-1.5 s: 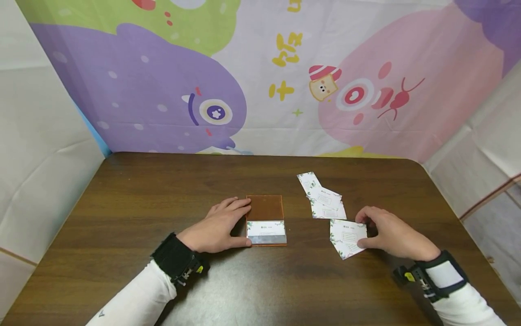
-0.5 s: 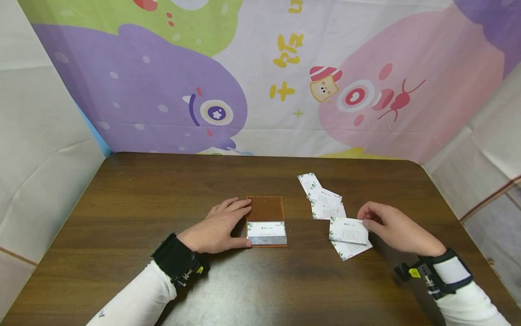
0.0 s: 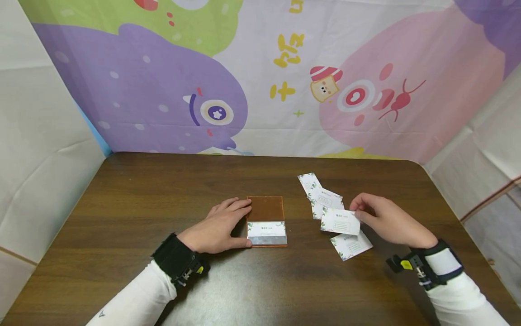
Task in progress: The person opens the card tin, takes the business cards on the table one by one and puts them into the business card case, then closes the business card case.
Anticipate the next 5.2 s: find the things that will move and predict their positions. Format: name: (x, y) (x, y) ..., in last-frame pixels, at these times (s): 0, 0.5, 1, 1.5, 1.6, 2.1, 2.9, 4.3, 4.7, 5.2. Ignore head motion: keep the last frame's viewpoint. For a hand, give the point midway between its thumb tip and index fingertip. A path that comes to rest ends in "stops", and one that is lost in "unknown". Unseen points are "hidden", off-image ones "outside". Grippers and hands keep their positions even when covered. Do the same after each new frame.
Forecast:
white business card with leaf print: (340, 222) (326, 213) (307, 208) (292, 206) (290, 207) (277, 209) (267, 215) (266, 228) stops
right hand: (346, 211) (333, 203) (315, 198) (301, 195) (298, 195) (286, 196) (274, 202) (274, 214) stops

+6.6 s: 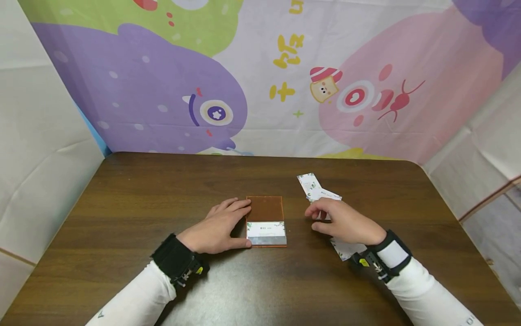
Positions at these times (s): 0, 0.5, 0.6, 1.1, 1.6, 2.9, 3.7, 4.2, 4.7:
white business card with leaf print: (348, 248) (348, 248) (348, 248) (348, 248) (352, 244) (354, 241) (340, 230) (328, 218) (312, 206)
right hand: (305, 218) (324, 223) (326, 223) (339, 228) (345, 234) (348, 228) (339, 216) (328, 208) (315, 203)

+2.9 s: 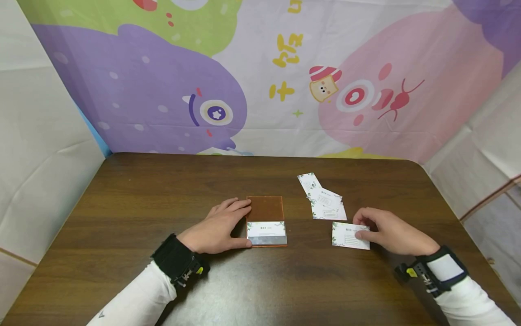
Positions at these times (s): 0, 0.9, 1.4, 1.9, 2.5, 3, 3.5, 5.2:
white business card with leaf print: (351, 235) (338, 225) (326, 216) (311, 209) (293, 208) (277, 209) (268, 212) (267, 228)
right hand: (348, 228) (339, 215) (329, 207) (315, 202) (296, 199) (282, 199) (272, 201) (270, 215)

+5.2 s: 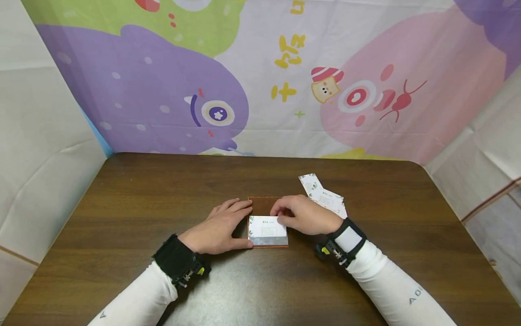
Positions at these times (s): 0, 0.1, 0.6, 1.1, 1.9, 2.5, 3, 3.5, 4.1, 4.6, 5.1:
right hand: (271, 215) (271, 216) (271, 219) (271, 221) (272, 222) (290, 212) (305, 205) (318, 198) (326, 199) (327, 200) (329, 196)

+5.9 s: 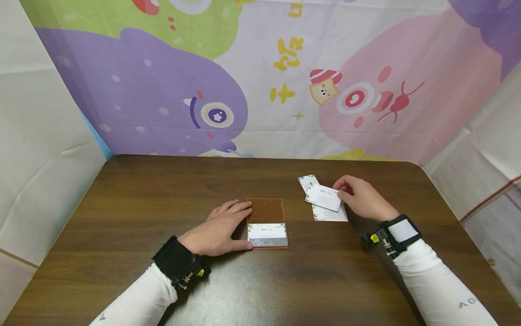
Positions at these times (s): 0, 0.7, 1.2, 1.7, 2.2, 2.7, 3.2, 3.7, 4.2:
white business card with leaf print: (323, 197) (314, 195) (303, 195) (288, 198) (277, 204) (270, 211) (267, 218) (267, 222) (267, 227)
right hand: (330, 190) (321, 187) (310, 187) (295, 189) (285, 193) (278, 199) (274, 205) (274, 208) (275, 213)

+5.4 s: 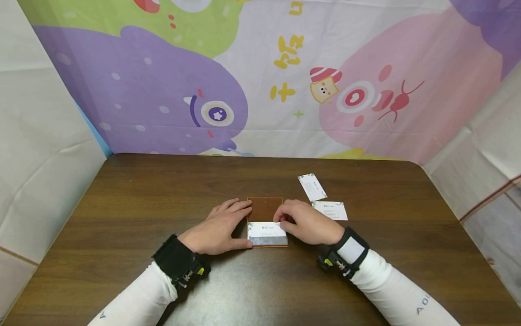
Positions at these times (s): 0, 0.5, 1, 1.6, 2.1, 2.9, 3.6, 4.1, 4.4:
right hand: (274, 220) (274, 221) (279, 213) (288, 200) (299, 189) (309, 193) (307, 193) (305, 186) (304, 183)

